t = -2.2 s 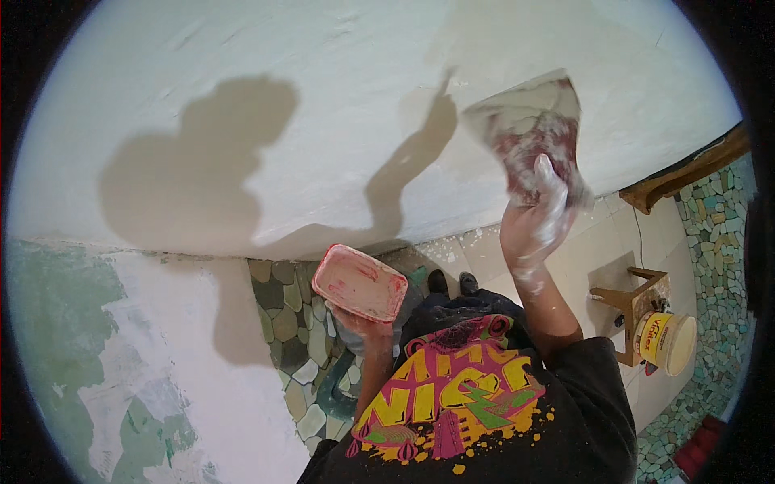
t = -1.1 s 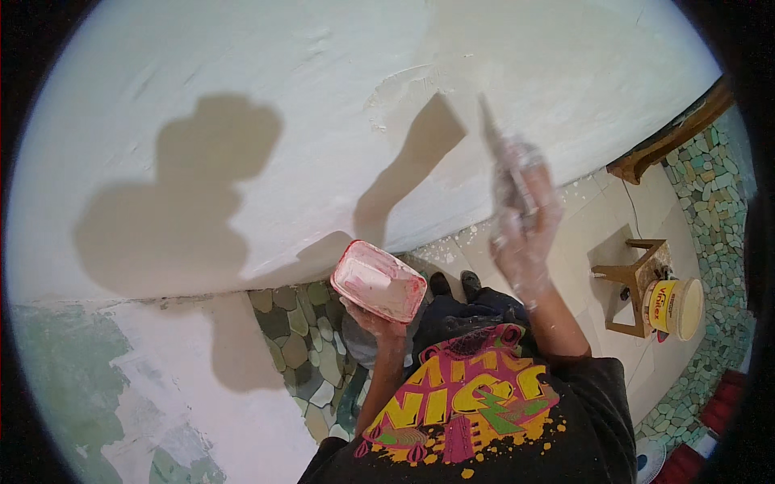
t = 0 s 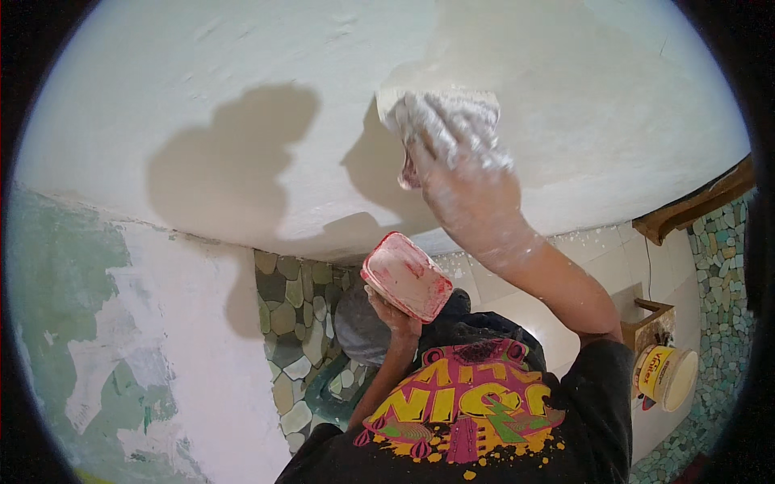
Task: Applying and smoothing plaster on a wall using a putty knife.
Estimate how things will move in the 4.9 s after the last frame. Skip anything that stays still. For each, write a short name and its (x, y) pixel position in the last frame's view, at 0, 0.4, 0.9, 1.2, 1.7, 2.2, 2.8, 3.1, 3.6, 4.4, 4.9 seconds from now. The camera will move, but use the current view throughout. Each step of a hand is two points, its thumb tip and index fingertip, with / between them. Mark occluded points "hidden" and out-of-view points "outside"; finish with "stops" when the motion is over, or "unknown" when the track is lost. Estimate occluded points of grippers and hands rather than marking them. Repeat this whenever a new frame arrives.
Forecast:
red plastic putty knife: (436, 127) (447, 131) (463, 142) (467, 86) (448, 94) (487, 115) (439, 126) (488, 90) (480, 76) (431, 156) (443, 139)
right hand: (425, 167)/(409, 122) (437, 178)/(423, 132) (467, 177)/(444, 141) (455, 127)/(443, 65) (448, 140)/(423, 89) (484, 146)/(467, 103) (428, 154)/(412, 109) (464, 139)/(466, 109) (461, 110)/(454, 55) (413, 187)/(404, 148) (432, 176)/(420, 138)

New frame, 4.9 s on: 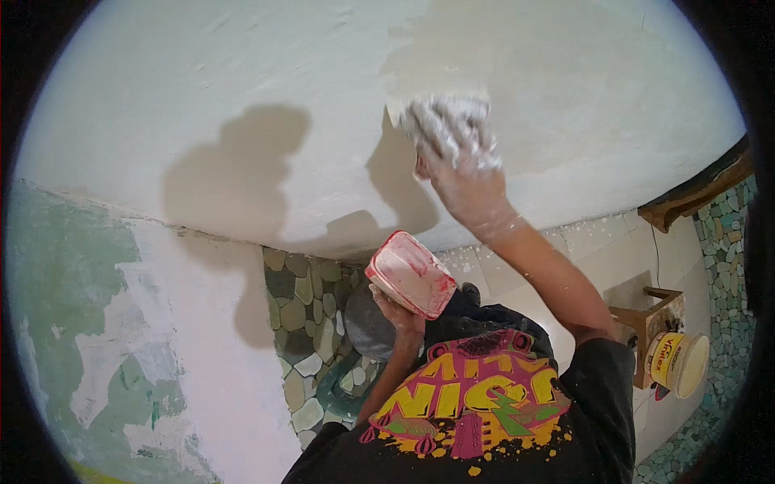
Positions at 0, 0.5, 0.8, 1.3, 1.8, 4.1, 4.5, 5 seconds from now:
red plastic putty knife: (437, 123) (479, 116) (473, 101) (486, 131) (456, 127) (485, 98) (472, 120) (472, 144)
red rectangular plaster tub: (411, 275) (400, 271) (407, 267) (406, 264) (407, 268) (415, 256) stops
left hand: (370, 287)/(386, 260) (360, 285)/(375, 258) (367, 278)/(382, 253) (365, 276)/(381, 251) (366, 281)/(381, 253) (374, 267)/(390, 242) stops
right hand: (430, 159)/(415, 123) (466, 153)/(455, 109) (452, 140)/(445, 122) (495, 174)/(484, 122) (456, 154)/(438, 104) (470, 146)/(465, 102) (468, 159)/(458, 110) (465, 177)/(457, 133)

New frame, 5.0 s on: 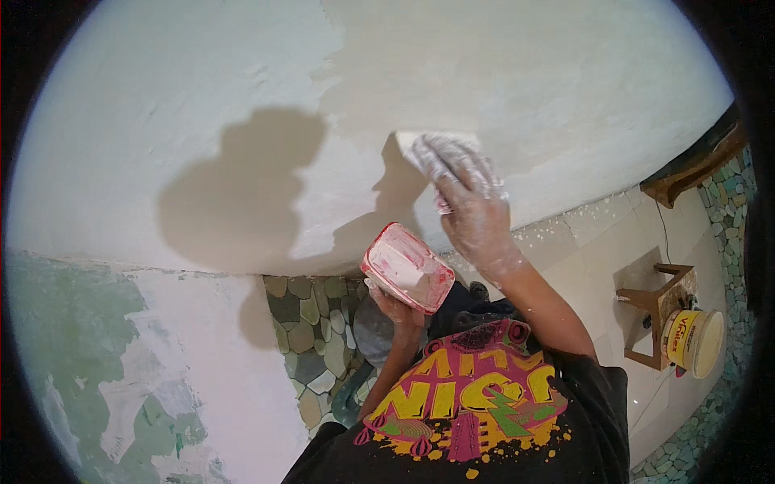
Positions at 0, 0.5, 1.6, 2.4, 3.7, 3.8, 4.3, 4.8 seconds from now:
red plastic putty knife: (442, 161) (479, 126) (489, 115) (462, 108) (543, 82) (555, 85) (487, 107) (445, 169)
right hand: (440, 196)/(424, 153) (456, 169)/(450, 146) (509, 138)/(502, 116) (454, 140)/(441, 104) (520, 122)/(529, 71) (543, 110)/(550, 74) (474, 146)/(470, 89) (448, 199)/(428, 162)

